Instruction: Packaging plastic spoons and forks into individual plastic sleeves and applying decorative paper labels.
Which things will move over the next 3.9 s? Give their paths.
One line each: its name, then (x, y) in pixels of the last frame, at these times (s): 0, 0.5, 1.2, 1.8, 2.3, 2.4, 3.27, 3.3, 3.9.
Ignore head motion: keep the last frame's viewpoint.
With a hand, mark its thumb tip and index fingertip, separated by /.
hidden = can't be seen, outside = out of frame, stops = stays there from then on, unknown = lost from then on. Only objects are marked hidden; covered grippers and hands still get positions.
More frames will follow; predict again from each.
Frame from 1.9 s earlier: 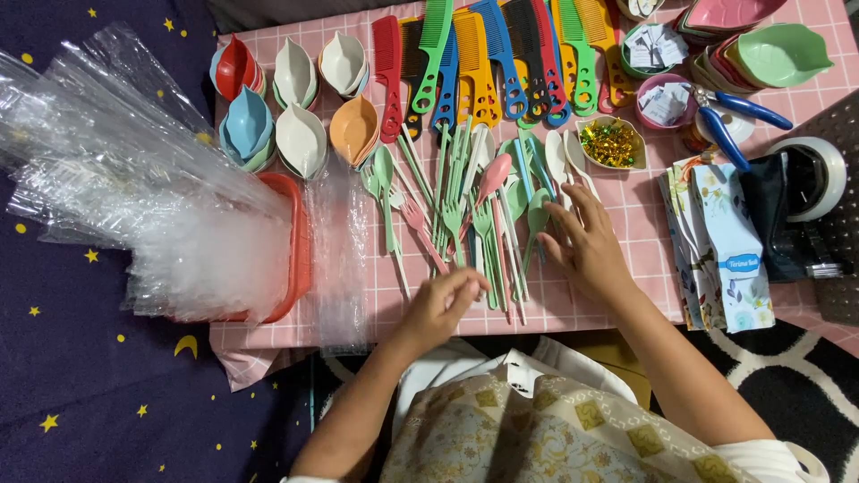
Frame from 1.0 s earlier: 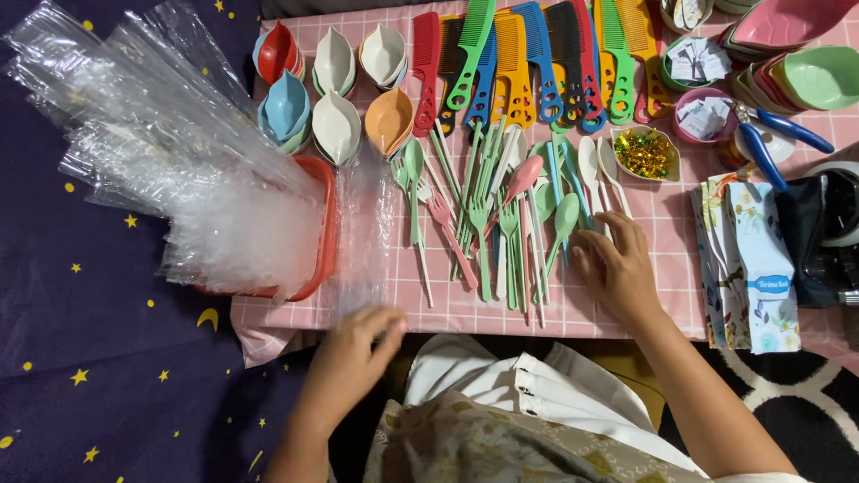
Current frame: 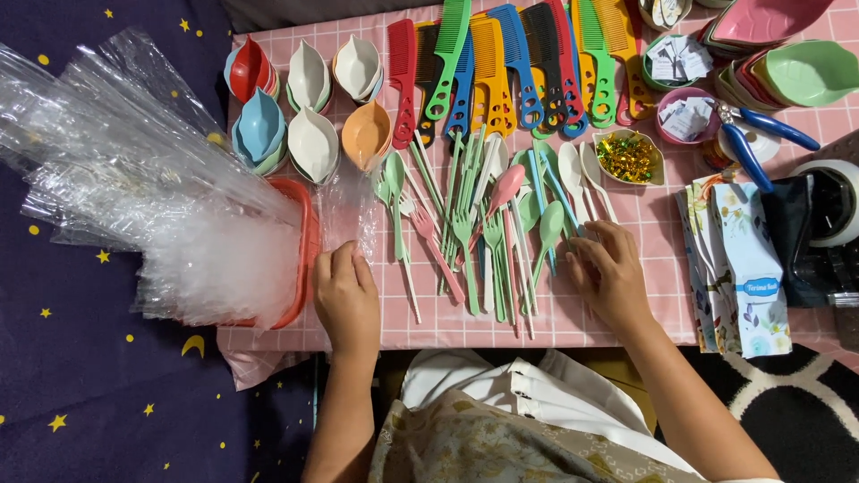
clear plastic sleeve: (346, 225) (422, 194) (507, 244) (503, 259) (468, 272) (464, 272) (457, 275) (453, 275) (471, 263)
blue floral paper label: (753, 268) (753, 268) (753, 268) (753, 268) (750, 268) (752, 268) (762, 249) (757, 247) (598, 243)
left hand: (355, 256)/(355, 246) (421, 242)/(427, 225) (478, 186)/(482, 179) (481, 219)/(511, 210) (461, 249)/(478, 245) (455, 250)/(472, 246) (446, 257)/(433, 208) (448, 258)/(433, 207) (479, 235)/(485, 218)
right hand: (570, 254)/(572, 241) (583, 225)/(582, 207) (522, 190)/(521, 179) (525, 244)/(514, 244) (682, 245)/(717, 241) (719, 235)/(725, 236) (773, 263)/(775, 261) (778, 264)/(779, 263) (563, 235)/(553, 223)

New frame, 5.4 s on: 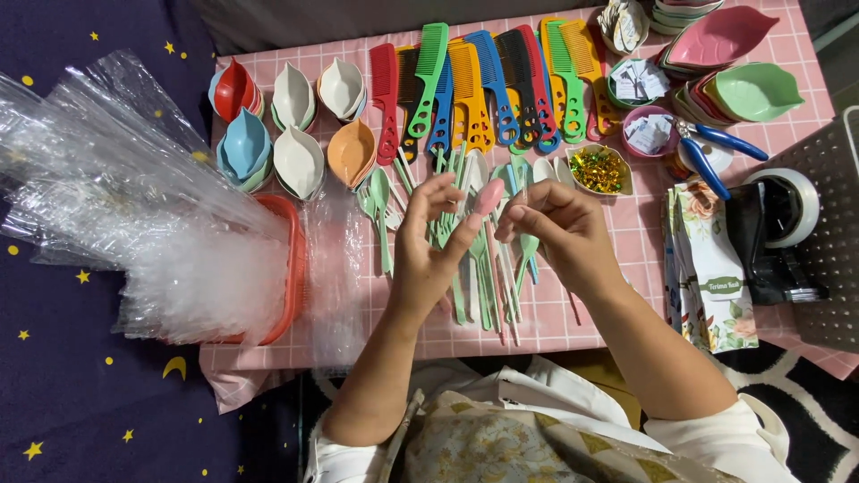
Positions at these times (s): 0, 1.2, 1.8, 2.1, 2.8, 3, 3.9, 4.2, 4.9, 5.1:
clear plastic sleeve: (486, 255) (501, 268) (496, 265) (496, 259) (470, 247) (474, 254) (505, 256) (499, 260) stops
blue floral paper label: hidden (553, 255) (553, 255) (553, 255) (553, 255) (576, 260) (507, 171) (590, 50) (514, 43) (516, 43)
left hand: (480, 222)/(453, 181) (490, 221)/(500, 228) (478, 210)/(484, 208) (474, 216)/(477, 192) (459, 203)/(445, 175) (460, 200)/(464, 189) (494, 198)/(497, 193) (496, 199)/(495, 200) (509, 209)/(515, 208) (510, 209)/(516, 208)
right hand: (503, 210)/(507, 209) (522, 214)/(538, 188) (516, 214)/(538, 182) (517, 221)/(521, 199) (576, 246)/(594, 215) (581, 259)/(598, 223) (516, 180)/(524, 181) (591, 87)/(596, 99) (535, 90)/(534, 93) (538, 87)/(537, 90)

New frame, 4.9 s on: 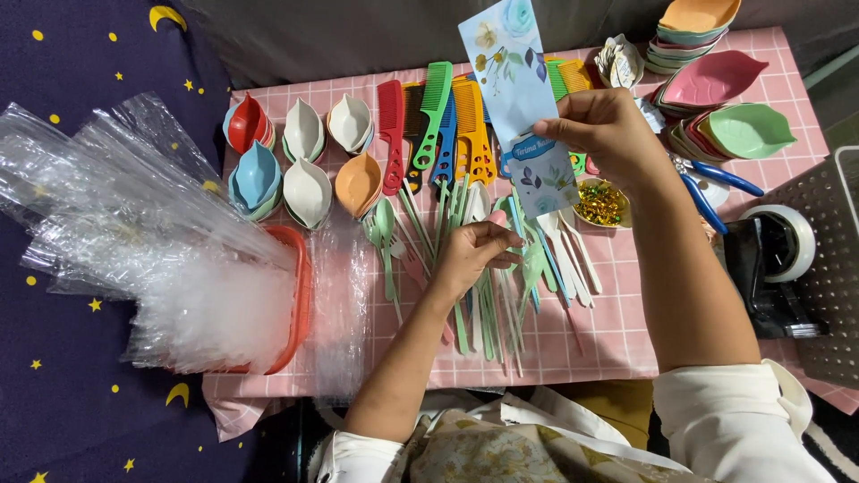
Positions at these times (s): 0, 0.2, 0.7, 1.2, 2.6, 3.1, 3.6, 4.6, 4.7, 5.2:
clear plastic sleeve: (505, 293) (505, 293) (506, 295) (510, 296) (479, 317) (471, 307) (476, 299) (462, 293) stops
blue floral paper label: (518, 110) (520, 109) (501, 123) (510, 149) (503, 220) (496, 224) (485, 252) (462, 278) stops
white plastic spoon: (581, 252) (581, 252) (581, 252) (581, 252) (581, 252) (581, 252) (581, 252) (579, 239) (578, 238) (568, 193)
left hand: (512, 240)/(518, 239) (513, 240)/(519, 238) (521, 233)/(517, 239) (499, 226)/(496, 229) (461, 211)/(519, 226) (438, 218)/(502, 234) (447, 216)/(495, 217) (426, 206)/(486, 214) (425, 206)/(484, 214) (432, 213)/(486, 224)
right hand: (537, 130)/(536, 132) (539, 128)/(538, 129) (513, 140)/(518, 147) (513, 160)/(519, 165) (493, 217)/(489, 199) (496, 210)/(490, 195) (496, 165)/(488, 151) (557, 191)/(554, 185) (556, 191)/(552, 186) (583, 130)/(580, 127)

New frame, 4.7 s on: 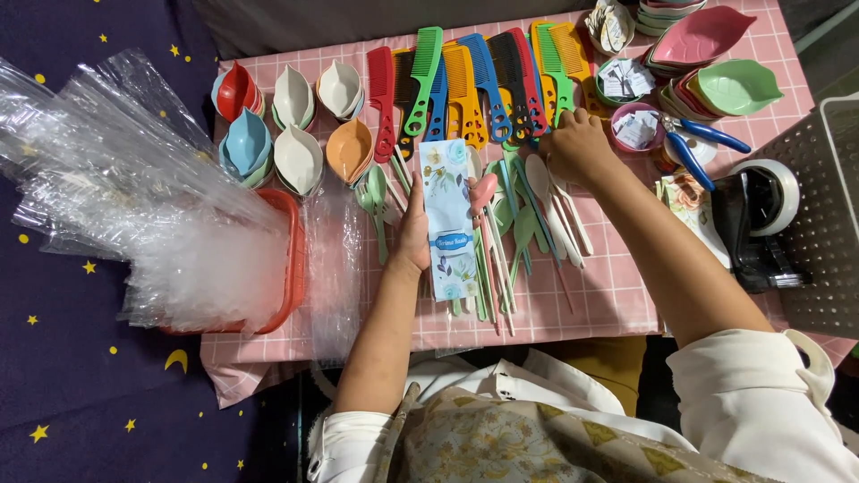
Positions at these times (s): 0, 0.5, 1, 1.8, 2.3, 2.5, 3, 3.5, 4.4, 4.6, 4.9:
clear plastic sleeve: (454, 255) (457, 258) (466, 261) (468, 261) (467, 263) (470, 266) (464, 265) (454, 262) (448, 264) (444, 264) (438, 264)
blue floral paper label: (448, 220) (453, 223) (467, 226) (469, 228) (469, 230) (471, 231) (465, 230) (451, 227) (446, 231) (441, 230) (433, 230)
white plastic spoon: (569, 199) (558, 143) (498, 108) (480, 185) (478, 187) (480, 200) (475, 225) (462, 225) (455, 227) (449, 225) (442, 225)
left hand: (417, 168)/(476, 176) (423, 175)/(477, 186) (435, 178)/(477, 171) (439, 175)/(474, 167) (440, 176)/(489, 179) (445, 178)/(445, 172) (449, 158)/(478, 165) (420, 173)/(474, 182) (410, 173)/(466, 184) (406, 174)/(462, 185) (402, 176)/(459, 183)
right hand: (548, 158)/(544, 153) (573, 88)/(570, 85) (526, 42)/(521, 39) (479, 128)/(473, 127) (484, 132)/(477, 129) (479, 147)/(471, 143) (477, 171)/(464, 164) (557, 160)/(555, 162) (554, 199)/(564, 203) (566, 203)/(574, 210) (558, 213)/(554, 220)

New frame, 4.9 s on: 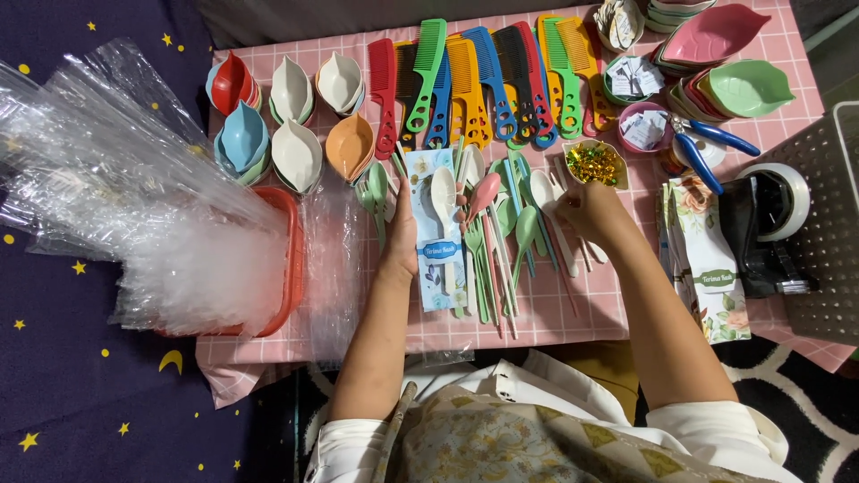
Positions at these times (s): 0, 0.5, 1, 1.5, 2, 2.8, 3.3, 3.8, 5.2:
clear plastic sleeve: (440, 264) (445, 265) (465, 263) (474, 262) (480, 258) (475, 262) (465, 264) (464, 264) (465, 276)
blue floral paper label: (436, 229) (442, 230) (465, 228) (479, 228) (486, 224) (483, 231) (473, 231) (471, 230) (474, 253)
white plastic spoon: (446, 225) (452, 226) (476, 224) (488, 224) (497, 220) (496, 227) (485, 233) (482, 236) (485, 251)
white plastic fork: (580, 225) (575, 214) (591, 138) (508, 125) (487, 184) (483, 208) (476, 228) (474, 232) (477, 222)
left hand: (405, 174)/(463, 182) (408, 176)/(465, 185) (437, 172)/(492, 182) (454, 172)/(504, 190) (461, 167)/(460, 158) (458, 186)/(507, 213) (461, 199)/(475, 208) (472, 191)/(474, 204) (476, 253)/(476, 249)
right hand: (563, 213)/(559, 220) (554, 192)/(551, 170) (630, 90)/(628, 83) (542, 65)/(541, 63) (493, 120)/(494, 122) (499, 158)/(490, 155) (495, 179)/(484, 181) (488, 190)/(480, 189) (492, 176)/(481, 168)

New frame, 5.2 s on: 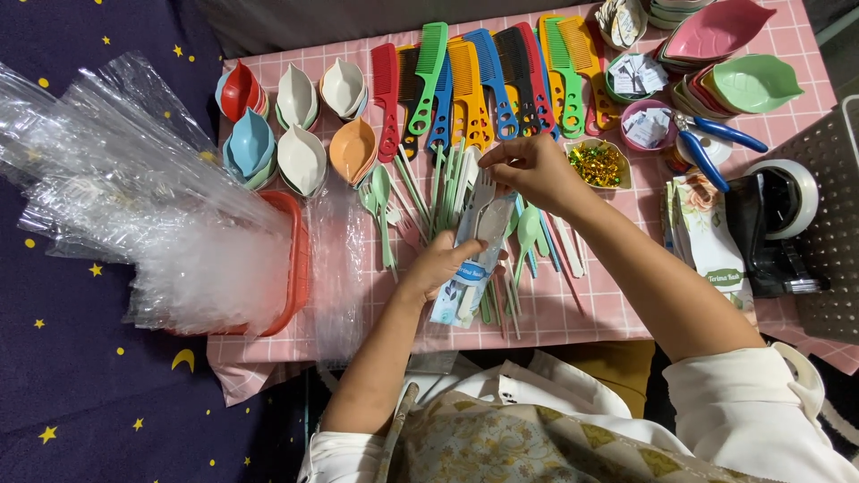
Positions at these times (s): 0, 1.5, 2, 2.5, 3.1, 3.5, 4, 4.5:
clear plastic sleeve: (466, 275) (433, 258) (429, 261) (426, 263) (414, 261) stops
blue floral paper label: (474, 252) (436, 226) (429, 230) (426, 233) (412, 229) stops
white plastic spoon: (485, 250) (442, 231) (436, 234) (432, 237) (418, 233) stops
white plastic fork: (476, 221) (438, 235) (433, 238) (429, 241) (417, 239) stops
pair of white chopsticks: (578, 244) (570, 199) (566, 195) (541, 197) (499, 231) (508, 231) (626, 195) (616, 198)
left hand: (475, 252)/(477, 248) (416, 198)/(458, 206) (408, 209)/(450, 215) (404, 211)/(448, 217) (386, 205)/(432, 208) stops
right hand: (491, 176)/(480, 167) (570, 211)/(570, 205) (575, 225)/(576, 213) (554, 219)/(557, 207) (505, 254)/(513, 249) (517, 247)/(521, 249) (623, 194)/(627, 180) (632, 180)/(633, 160)

